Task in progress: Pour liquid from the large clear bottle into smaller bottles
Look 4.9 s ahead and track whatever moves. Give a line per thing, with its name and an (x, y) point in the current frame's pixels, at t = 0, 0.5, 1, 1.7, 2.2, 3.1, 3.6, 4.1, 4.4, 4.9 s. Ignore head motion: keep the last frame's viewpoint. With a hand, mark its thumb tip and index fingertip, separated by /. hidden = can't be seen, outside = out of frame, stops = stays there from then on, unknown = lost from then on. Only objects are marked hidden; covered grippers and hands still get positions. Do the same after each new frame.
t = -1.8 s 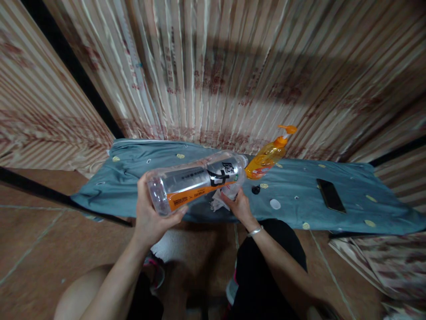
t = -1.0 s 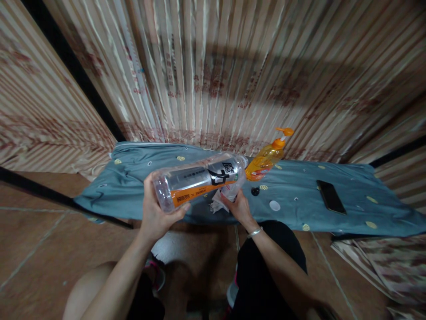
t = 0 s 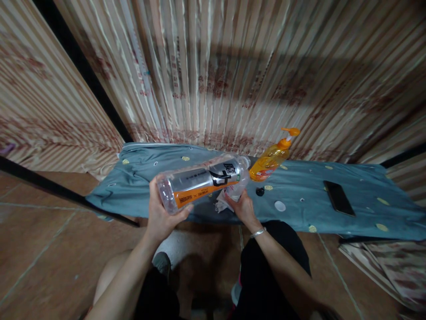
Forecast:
left hand: (193, 202)/(166, 176) (190, 205)/(163, 179) (189, 205)/(164, 180) (185, 207)/(160, 182) (187, 205)/(162, 181) (189, 201)/(165, 177) stops

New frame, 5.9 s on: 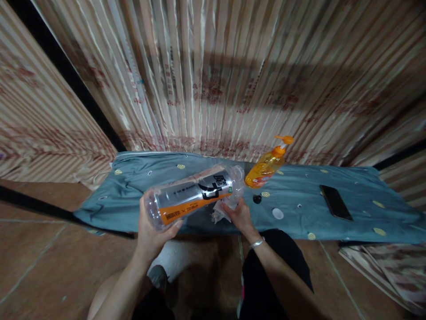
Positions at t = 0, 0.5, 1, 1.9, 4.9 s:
left hand: (182, 217)/(156, 191) (180, 219)/(153, 192) (180, 218)/(153, 191) (180, 220)/(156, 194) (181, 225)/(157, 200)

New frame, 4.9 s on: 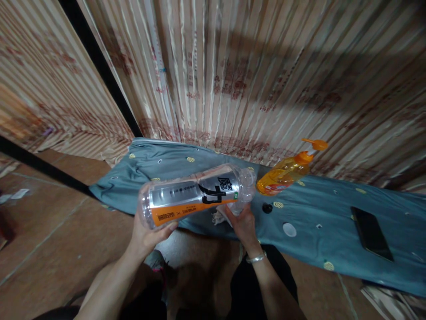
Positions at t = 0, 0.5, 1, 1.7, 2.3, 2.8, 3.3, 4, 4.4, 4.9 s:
left hand: (176, 220)/(159, 189) (177, 219)/(156, 186) (175, 221)/(153, 182) (178, 215)/(160, 184) (176, 214)/(165, 186) (181, 218)/(168, 187) unknown

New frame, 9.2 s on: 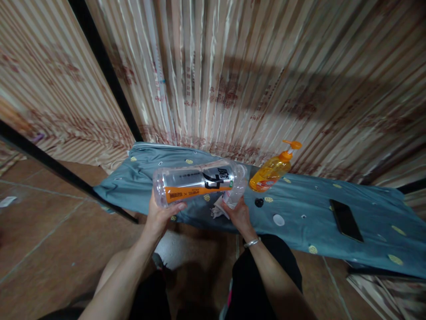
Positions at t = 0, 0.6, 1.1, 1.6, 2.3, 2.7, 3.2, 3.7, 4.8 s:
left hand: (185, 204)/(171, 187) (185, 204)/(171, 184) (187, 202)/(171, 182) (185, 202)/(169, 185) (185, 202)/(170, 185) (185, 201)/(169, 184) (188, 202)/(174, 189) (188, 201)/(179, 182) (186, 201)/(174, 178)

